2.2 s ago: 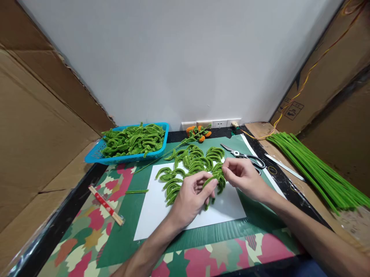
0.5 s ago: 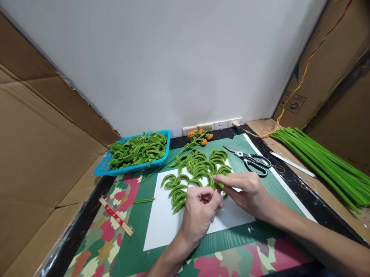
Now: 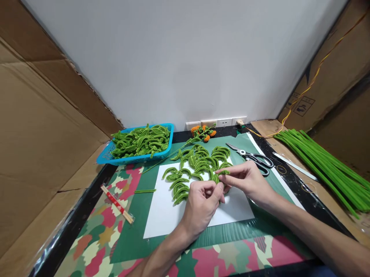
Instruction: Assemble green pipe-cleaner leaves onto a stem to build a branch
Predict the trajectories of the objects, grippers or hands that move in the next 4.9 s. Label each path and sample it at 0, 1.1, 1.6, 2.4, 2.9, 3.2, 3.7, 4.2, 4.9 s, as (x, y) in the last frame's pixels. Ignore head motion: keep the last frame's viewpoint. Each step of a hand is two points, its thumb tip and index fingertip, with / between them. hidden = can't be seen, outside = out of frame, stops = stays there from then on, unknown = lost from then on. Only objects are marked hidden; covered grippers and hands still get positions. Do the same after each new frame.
curved green pipe-cleaner leaf: (217, 178) (220, 178) (219, 176) (218, 174) (217, 182) (214, 196) (187, 214) (188, 211) (186, 210)
small bent green pipe-cleaner piece: hidden hidden hidden hidden (165, 245) (171, 243) (183, 238) (187, 218) (185, 215)
left hand: (227, 182)/(223, 206) (223, 183)/(220, 204) (221, 183)/(212, 202) (212, 179)/(212, 188) (171, 205)/(174, 203) (166, 243)/(169, 242) (179, 236)/(183, 241) (184, 221)/(189, 219) (180, 216)/(179, 218)
right hand: (219, 179)/(214, 176) (226, 173)/(218, 172) (226, 175)/(216, 166) (224, 176)/(216, 173) (224, 183)/(218, 180) (218, 198)/(212, 198) (190, 215)/(193, 219) (218, 180)/(215, 185) (223, 174)/(218, 177)

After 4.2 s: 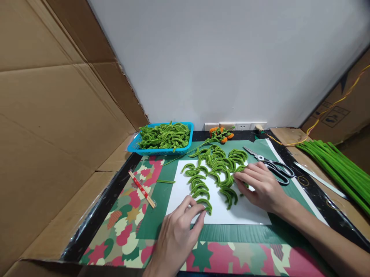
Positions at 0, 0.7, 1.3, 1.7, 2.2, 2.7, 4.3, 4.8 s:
curved green pipe-cleaner leaf: (205, 203) (203, 202) (208, 196) (205, 195) (205, 187) (207, 184) hidden hidden
small bent green pipe-cleaner piece: (205, 208) (203, 205) (208, 199) hidden hidden hidden hidden hidden
left hand: (201, 211)/(206, 210) (198, 205)/(197, 208) (202, 198)/(204, 194) (197, 195)/(193, 173) (207, 189)/(199, 162) (210, 186)/(199, 160) unknown
right hand: (237, 178)/(234, 182) (242, 173)/(237, 175) (247, 168)/(244, 171) (242, 176)/(242, 170) (231, 198)/(227, 168) (229, 185)/(227, 171) (320, 152)/(317, 151) (304, 152)/(304, 156)

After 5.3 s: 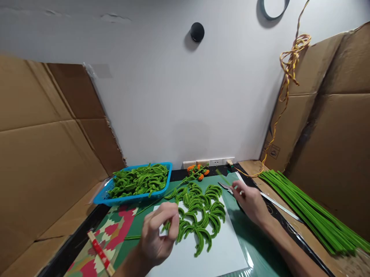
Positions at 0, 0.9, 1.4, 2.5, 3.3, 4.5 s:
short green pipe-cleaner lengths: (134, 238) (134, 238) (142, 237) (198, 207) (202, 224) (201, 227)
long green pipe-cleaner stem: (232, 187) hidden hidden (251, 222) stops
right hand: (233, 188)/(232, 191) (221, 213)/(224, 216) (228, 201)/(227, 198) (214, 219)/(207, 203) (210, 237)/(199, 220) (209, 234)/(205, 227)

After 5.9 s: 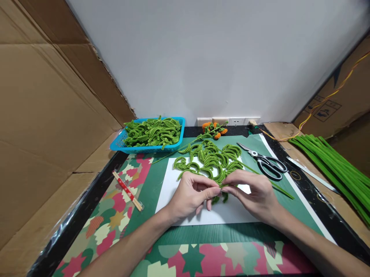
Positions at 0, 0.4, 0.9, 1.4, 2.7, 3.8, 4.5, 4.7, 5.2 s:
left hand: (226, 192)/(222, 196) (224, 188)/(221, 190) (221, 185)/(217, 190) (222, 185)/(218, 191) (222, 190)/(217, 197) (221, 187)/(214, 196) (223, 191)/(219, 192) (224, 191)/(218, 192) (223, 189)/(216, 202)
right hand: (224, 187)/(222, 187) (224, 185)/(224, 188) (224, 189)/(218, 179) (226, 189)/(221, 188) (229, 190)/(230, 195) (229, 191)/(224, 194) (229, 194)/(223, 197) (229, 193)/(223, 196) (226, 192)/(221, 194)

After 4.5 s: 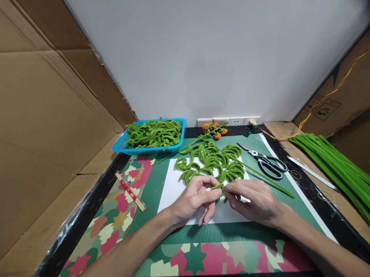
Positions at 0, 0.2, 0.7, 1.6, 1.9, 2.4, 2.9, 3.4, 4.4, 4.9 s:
left hand: (224, 190)/(220, 192) (224, 190)/(219, 191) (224, 188)/(217, 201) (221, 181)/(219, 196) (219, 180)/(217, 194) (220, 183)/(217, 192) (221, 184)/(215, 193) (222, 188)/(218, 194) (219, 185)/(216, 186) (218, 185)/(218, 187)
right hand: (229, 194)/(224, 197) (229, 192)/(224, 195) (227, 192)/(222, 193) (230, 185)/(226, 188) (229, 186)/(223, 181) (226, 187)/(224, 185) (227, 188)/(224, 190) (224, 187)/(225, 190) (220, 187)/(219, 189) (220, 188)/(220, 191)

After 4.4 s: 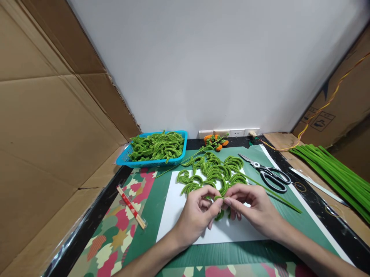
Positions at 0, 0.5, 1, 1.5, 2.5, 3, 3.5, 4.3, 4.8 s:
short green pipe-cleaner lengths: (222, 199) (224, 198) (222, 196) (225, 199) (228, 202) (228, 207) (227, 202) (224, 198) (228, 204)
left hand: (224, 199)/(221, 200) (223, 200)/(223, 202) (223, 194)/(219, 199) (227, 198)/(222, 201) (226, 203)/(225, 204) (228, 205)/(225, 207) (222, 208)/(225, 208) (224, 202)/(223, 204) (229, 206)/(225, 209)
right hand: (225, 201)/(224, 204) (225, 202)/(225, 206) (228, 197)/(226, 204) (232, 204)/(227, 202) (230, 204)/(231, 213) (232, 208)/(229, 211) (225, 195)/(235, 215) (225, 200)/(229, 213) (229, 204)/(234, 218)

